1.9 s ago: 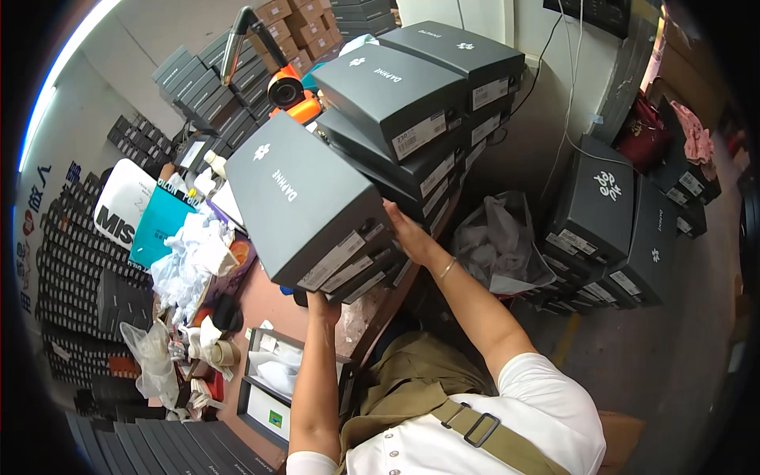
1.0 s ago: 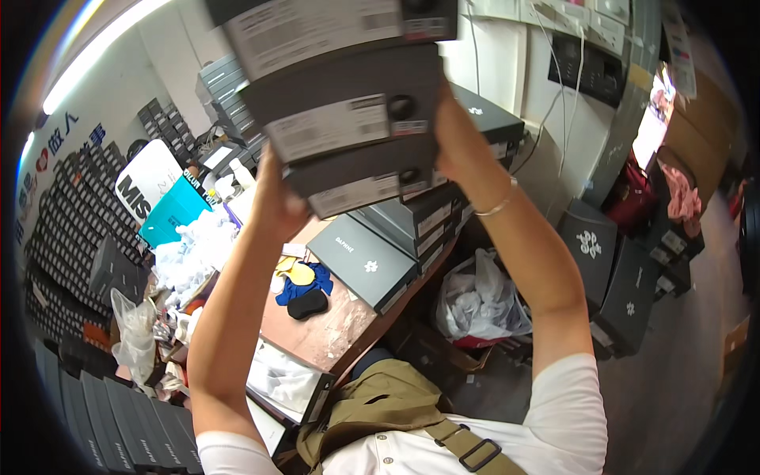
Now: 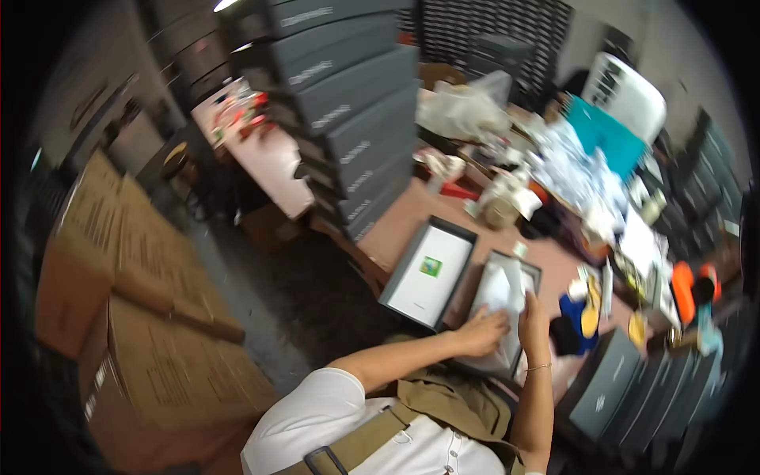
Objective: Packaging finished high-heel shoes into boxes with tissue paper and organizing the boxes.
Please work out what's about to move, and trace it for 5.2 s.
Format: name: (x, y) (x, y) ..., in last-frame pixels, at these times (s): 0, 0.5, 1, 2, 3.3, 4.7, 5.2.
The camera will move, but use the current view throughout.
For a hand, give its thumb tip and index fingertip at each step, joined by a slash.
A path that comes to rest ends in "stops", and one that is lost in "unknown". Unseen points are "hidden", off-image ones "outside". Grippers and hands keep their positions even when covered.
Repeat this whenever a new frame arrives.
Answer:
gold glitter high-heel shoe: hidden hidden hidden hidden hidden (472, 371) (459, 356)
white shoe wrapping bag: (499, 309) (497, 322) (498, 328) (505, 276) (482, 312) (430, 261) (430, 261)
crumpled white tissue paper: hidden hidden hidden hidden hidden (484, 300) (508, 298)
left hand: (496, 339)/(506, 324) (509, 316)/(504, 310) (505, 322)/(501, 314) (503, 315)/(507, 294) (422, 242)/(425, 243) (461, 317)/(479, 327) (483, 317)/(492, 341)
right hand: (525, 314)/(527, 299) (525, 309)/(526, 297) (515, 292)/(522, 288) (542, 272)/(533, 263) (556, 356)/(554, 330) (474, 330)/(480, 326) (511, 334)/(522, 315)

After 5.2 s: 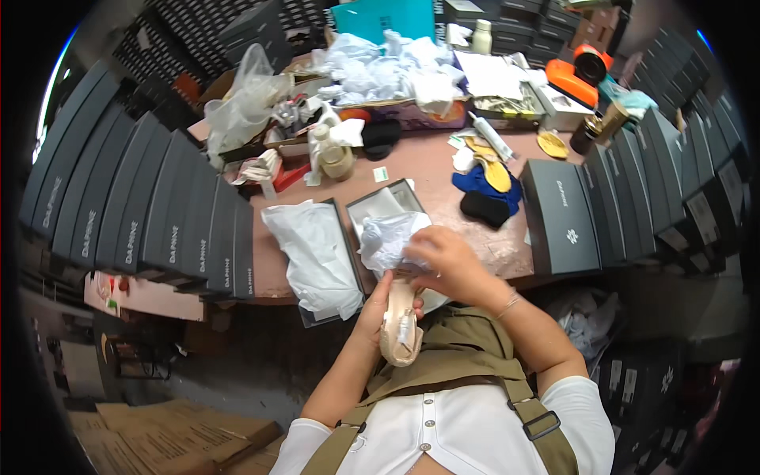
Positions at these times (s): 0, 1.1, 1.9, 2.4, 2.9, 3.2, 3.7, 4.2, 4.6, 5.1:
gold glitter high-heel shoe: (400, 318) (471, 299) (399, 301) (365, 321) (378, 329) (358, 303) (355, 305) (354, 278) (369, 256) (384, 317)
crumpled white tissue paper: (389, 241) (568, 328) hidden hidden hidden hidden hidden hidden hidden hidden
black oval sponge: (483, 209) (483, 209) (483, 209) (483, 209) (483, 209) (483, 209) (483, 209) (483, 209) (472, 203) (384, 266)
left hand: (389, 270)/(418, 281) (468, 280)/(474, 288) (376, 302)/(387, 284) (362, 316)/(378, 308) (371, 319)/(385, 310) (361, 291)/(386, 277) (363, 289)/(395, 274) (381, 308)/(365, 282) (375, 272)/(375, 255) (390, 295)/(389, 276)
right hand: (423, 267)/(417, 244) (573, 325)/(575, 321) (380, 300)/(375, 288) (425, 284)/(421, 256) (413, 295)/(401, 273) (403, 306)/(394, 290) (388, 357)/(381, 342) (399, 294)/(395, 285) (468, 212)/(468, 192) (422, 268)/(398, 253)

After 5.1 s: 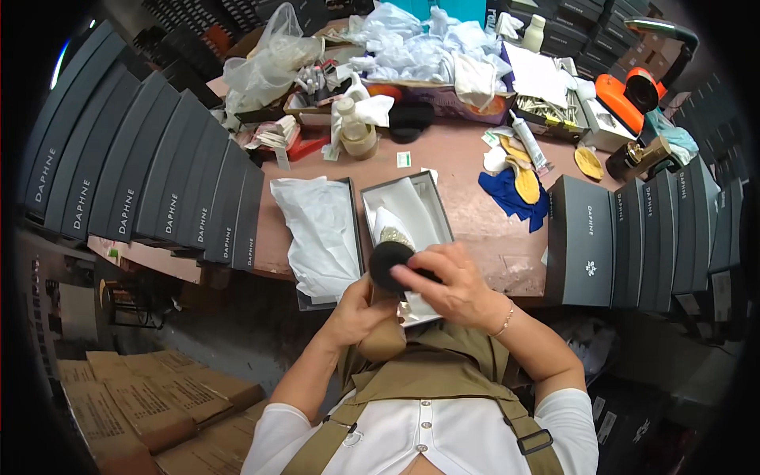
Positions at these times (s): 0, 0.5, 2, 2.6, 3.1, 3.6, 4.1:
gold glitter high-heel shoe: (384, 321) (321, 241) (312, 242) stops
gold glitter high-heel shoe: hidden hidden (427, 305) (537, 277) (414, 299) (403, 310) (400, 313)
white shoe wrapping bag: (401, 220) (401, 220) (359, 307) (400, 229) (405, 224) stops
long white tissue paper sheet: hidden hidden hidden (497, 237) (395, 235) (383, 256) (365, 253)
black oval sponge: (394, 266) (482, 212) (499, 225) stops
left hand: (394, 299)/(397, 277) (332, 225)/(327, 221) (304, 265)/(331, 248) (369, 252)/(376, 234) (382, 261)/(431, 258) (357, 263)/(394, 255) (390, 275)/(428, 283)
right hand: (434, 279)/(412, 260) (458, 238)/(465, 217) (424, 327)/(415, 295) (561, 309)/(557, 284) (430, 319)/(427, 291) (440, 285)/(439, 283) (429, 258)/(425, 248)

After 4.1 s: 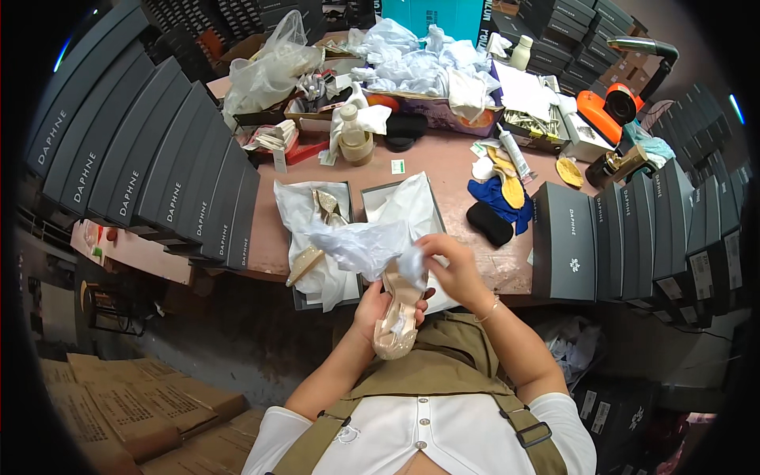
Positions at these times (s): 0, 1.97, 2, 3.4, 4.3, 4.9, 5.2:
gold glitter high-heel shoe: (321, 226) (321, 226) (321, 226) (321, 226) (321, 226) (339, 245) (365, 270)
gold glitter high-heel shoe: (398, 309) (401, 321) (400, 321) (406, 243) (394, 256) (384, 249) (396, 263)
long white tissue paper sheet: (368, 246) (386, 216) stops
left hand: (387, 272)/(424, 279) (360, 237)/(385, 237) (361, 239)/(386, 239) (394, 277)/(399, 264) (354, 254)/(351, 251) (320, 256)/(338, 249) (345, 289)/(366, 278)
right hand: (427, 253)/(423, 242) (385, 279)/(386, 267) (384, 278)/(386, 269) (398, 293)/(387, 280) (402, 309)/(398, 282) (432, 268)/(417, 252) (435, 284)/(421, 270)

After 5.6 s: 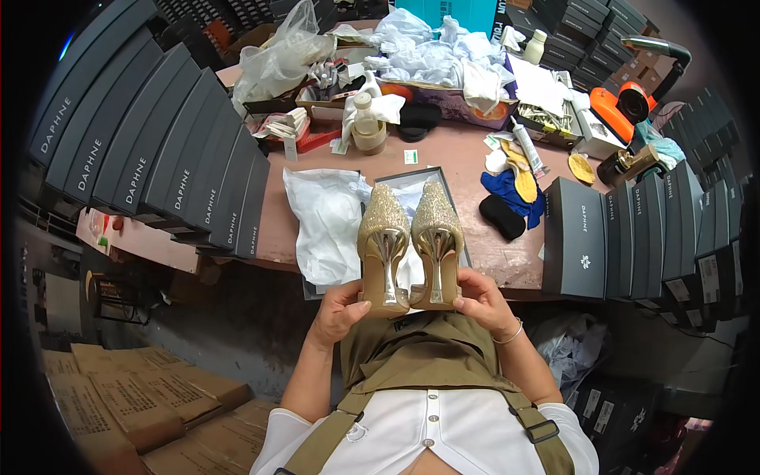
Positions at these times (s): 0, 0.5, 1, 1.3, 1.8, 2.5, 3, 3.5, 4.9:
gold glitter high-heel shoe: (384, 252) (362, 264) (338, 222) stops
gold glitter high-heel shoe: (436, 247) (432, 266) (375, 261) (379, 262) (430, 221) stops
long white tissue paper sheet: (410, 196) (410, 196) (410, 196) (410, 197) (489, 203) (437, 251) (388, 197) (360, 192) (404, 282)
narrow strip of white tissue paper: hidden hidden hidden hidden hidden hidden (517, 102) (486, 122) (478, 141)
left hand: (366, 303)/(381, 285) (350, 277)/(358, 257) (372, 257)/(373, 237) (372, 254)/(373, 242) (417, 222)/(422, 226) (418, 233)/(409, 221) (306, 238)/(309, 238) (255, 230)/(261, 216) (311, 265)/(308, 254)
right hand: (455, 303)/(442, 280) (433, 284)/(432, 266) (403, 284)/(399, 271) (436, 205)/(436, 191) (500, 213)/(509, 196) (456, 258)/(456, 240) (531, 128)/(527, 133) (498, 119)/(500, 116) (462, 272)/(467, 271)

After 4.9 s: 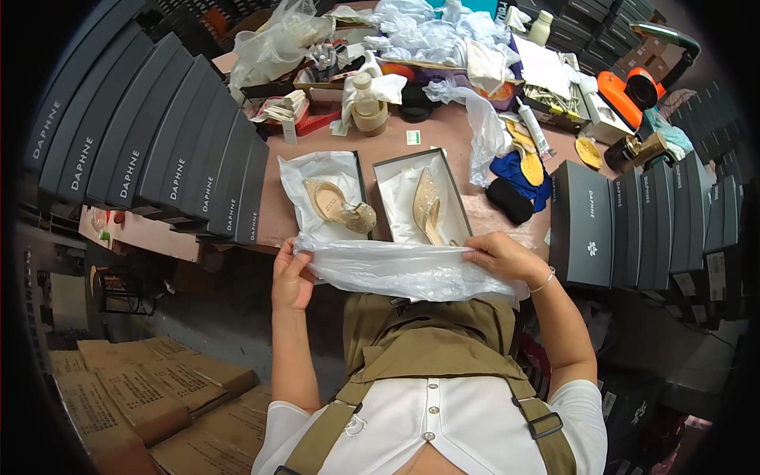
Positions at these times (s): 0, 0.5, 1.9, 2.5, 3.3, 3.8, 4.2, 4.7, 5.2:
gold glitter high-heel shoe: (338, 208) (338, 208) (338, 208) (338, 208) (338, 208) (338, 204) (386, 317) (421, 343) (407, 326)
long white tissue paper sheet: (404, 268) (389, 270) (397, 274) (396, 282) (372, 250) (421, 180) (368, 217) (412, 265) (408, 255)
left hand: (310, 251)/(307, 240) (286, 247)/(274, 231) (321, 248)/(317, 245) (339, 243)/(337, 238) (292, 224)/(302, 222) (335, 212)/(349, 208) (375, 307)/(398, 301) (422, 301)/(427, 283) (415, 309)/(424, 285)
right hand: (466, 257)/(470, 255) (492, 265)/(496, 260) (418, 250)/(432, 254) (427, 259)/(438, 258) (434, 248)/(432, 239) (477, 196)/(477, 189) (427, 251)/(424, 240) (464, 301)/(458, 287) (474, 276)/(466, 263)

